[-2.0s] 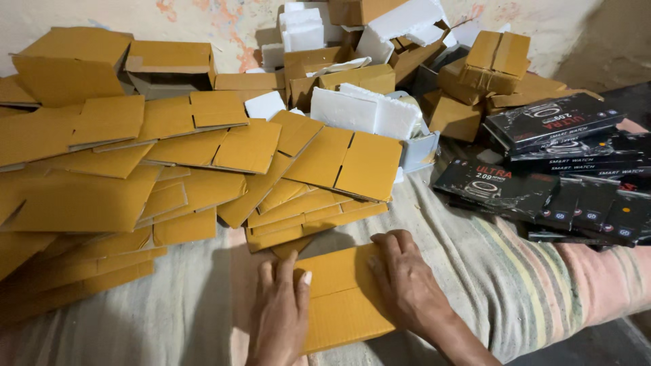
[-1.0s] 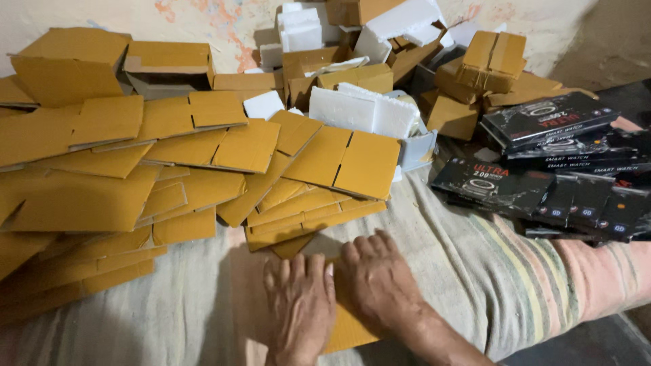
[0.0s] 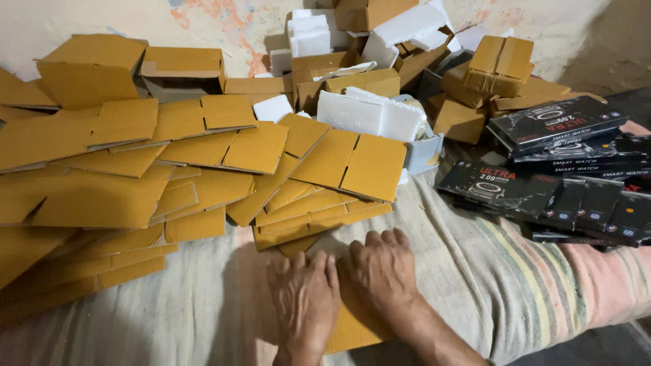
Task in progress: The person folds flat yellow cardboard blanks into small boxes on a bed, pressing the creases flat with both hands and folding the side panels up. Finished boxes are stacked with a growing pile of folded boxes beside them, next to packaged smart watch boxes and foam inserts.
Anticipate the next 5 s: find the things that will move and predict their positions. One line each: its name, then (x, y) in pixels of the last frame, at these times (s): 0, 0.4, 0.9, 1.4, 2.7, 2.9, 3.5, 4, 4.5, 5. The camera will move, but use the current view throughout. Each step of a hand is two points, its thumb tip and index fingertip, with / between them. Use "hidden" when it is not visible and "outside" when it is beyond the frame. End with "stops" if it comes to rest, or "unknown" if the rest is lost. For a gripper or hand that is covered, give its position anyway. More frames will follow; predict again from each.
small yellow cardboard box: (344, 302) (344, 303) (342, 302) (339, 302) (335, 293) (334, 298) (335, 297) (334, 295) (333, 294) (335, 290)
left hand: (331, 259)/(322, 267) (332, 257)/(323, 269) (314, 275)/(288, 241) (308, 285)/(279, 245) (323, 270)/(318, 253) (307, 266)/(296, 255) (303, 268)/(291, 244) (308, 275)/(295, 242) (314, 286)/(297, 249) (330, 339)/(303, 287)
right hand: (345, 259)/(360, 261) (346, 258)/(356, 262) (362, 269)/(369, 224) (361, 269)/(374, 229) (327, 271)/(331, 243) (352, 266)/(360, 247) (372, 258)/(365, 236) (354, 268)/(351, 228) (350, 272)/(351, 228) (351, 316)/(351, 266)

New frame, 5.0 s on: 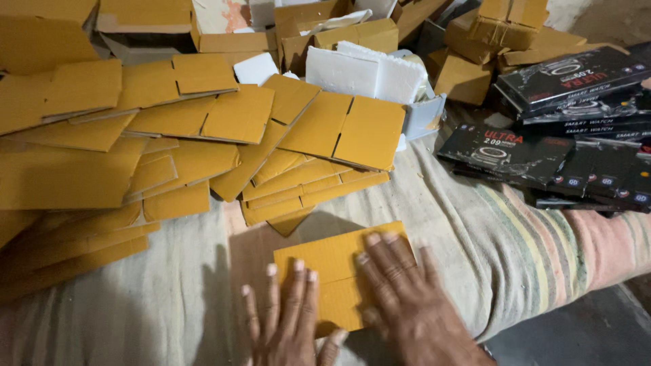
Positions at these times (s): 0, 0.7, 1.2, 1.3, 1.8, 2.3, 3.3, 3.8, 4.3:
left hand: (341, 332)/(310, 277) (340, 321)/(333, 280) (358, 333)/(330, 285) (345, 336)/(312, 283) (300, 284)/(270, 249) (303, 287)/(278, 249) (303, 250)/(291, 258) (313, 262)/(305, 254) (328, 265)/(300, 234)
right hand: (363, 308)/(363, 254) (366, 326)/(355, 276) (350, 348)/(358, 279) (368, 329)/(382, 266) (385, 259)/(394, 214) (384, 258)/(390, 216) (369, 239)/(379, 233) (371, 240)/(375, 232) (359, 255)/(373, 219)

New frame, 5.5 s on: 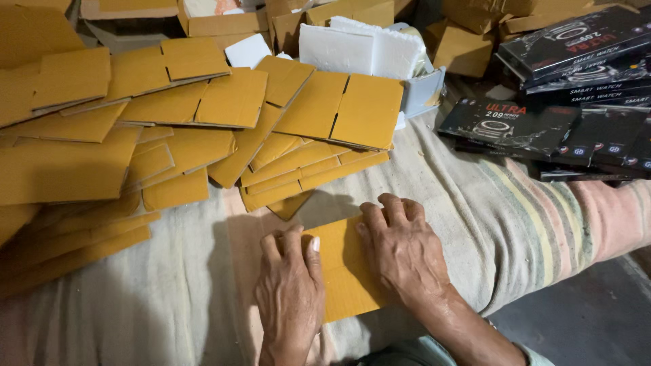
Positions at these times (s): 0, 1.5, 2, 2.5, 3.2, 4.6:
small yellow cardboard box: (342, 269) (344, 272) (346, 272) (348, 265) (352, 263) (353, 258)
left hand: (316, 239)/(297, 226) (322, 245)/(298, 230) (327, 248)/(299, 229) (337, 248)/(321, 213) (374, 317)/(332, 244) (299, 266)/(303, 253)
right hand: (362, 229)/(368, 206) (367, 229)/(372, 207) (353, 242)/(377, 210) (342, 257)/(343, 218) (375, 304)/(358, 221) (395, 239)/(395, 209)

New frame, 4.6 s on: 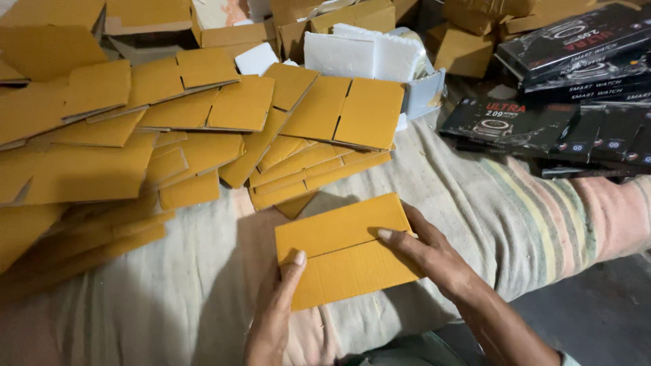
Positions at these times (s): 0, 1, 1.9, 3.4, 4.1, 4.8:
small yellow cardboard box: (348, 251) (322, 238) (323, 228) (333, 232) (340, 236) (343, 237)
left hand: (297, 258)/(303, 248) (303, 272)/(293, 248) (341, 235)/(317, 184) (287, 228)/(281, 211) (251, 239)/(269, 218) (327, 215)/(311, 198)
right hand: (386, 232)/(390, 206) (378, 266)/(375, 241) (361, 284)/(361, 230) (369, 205)/(382, 183) (279, 251)/(282, 207) (332, 213)/(344, 178)

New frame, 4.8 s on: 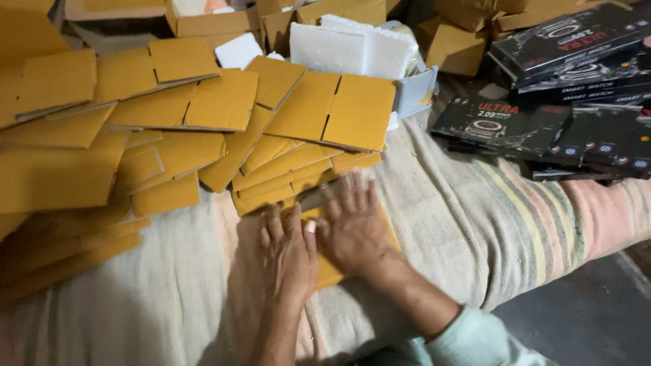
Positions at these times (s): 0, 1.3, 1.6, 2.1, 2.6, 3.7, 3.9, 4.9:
small yellow cardboard box: (328, 244) (328, 242) (333, 242) (337, 246) (352, 247) (350, 251) (357, 244) (363, 239)
left hand: (311, 221)/(294, 203) (287, 223)/(269, 208) (362, 208)/(344, 189) (310, 234)/(289, 214) (308, 231)/(304, 216) (317, 222)/(309, 227) (336, 218)/(334, 219) (350, 231)/(338, 206)
right hand: (316, 219)/(328, 182) (363, 199)/(376, 171) (365, 201)/(378, 174) (374, 202)/(375, 177) (315, 244)/(317, 214) (360, 202)/(368, 197) (344, 217)/(352, 214) (351, 218)/(357, 209)

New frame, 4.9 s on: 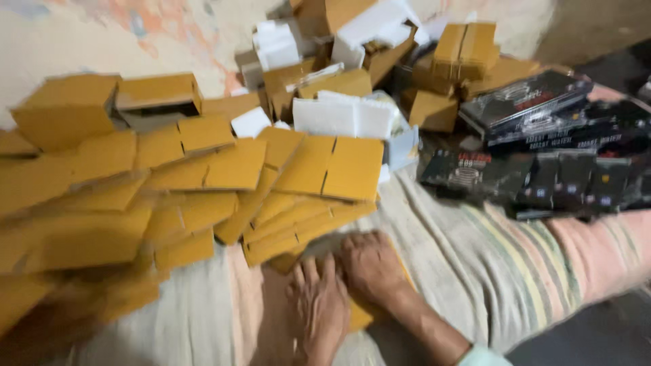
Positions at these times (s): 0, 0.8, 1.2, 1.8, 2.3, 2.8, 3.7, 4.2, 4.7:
small yellow cardboard box: (351, 286) (369, 295) (367, 305) (375, 296) (376, 293) (376, 293) (376, 288) (367, 294) (369, 296)
left hand: (339, 278)/(328, 256) (349, 253)/(335, 267) (348, 268)/(338, 268) (374, 357)/(346, 279) (381, 344)/(361, 274) (366, 331)/(354, 283) (366, 311)/(345, 282) (340, 251)/(333, 261) (340, 257)/(334, 264)
right hand: (339, 266)/(345, 258) (380, 256)/(382, 249) (372, 264)/(376, 240) (373, 349)/(368, 275) (383, 329)/(374, 273) (393, 323)/(376, 279) (407, 298)/(411, 248) (374, 247)/(382, 245) (379, 248)/(391, 248)

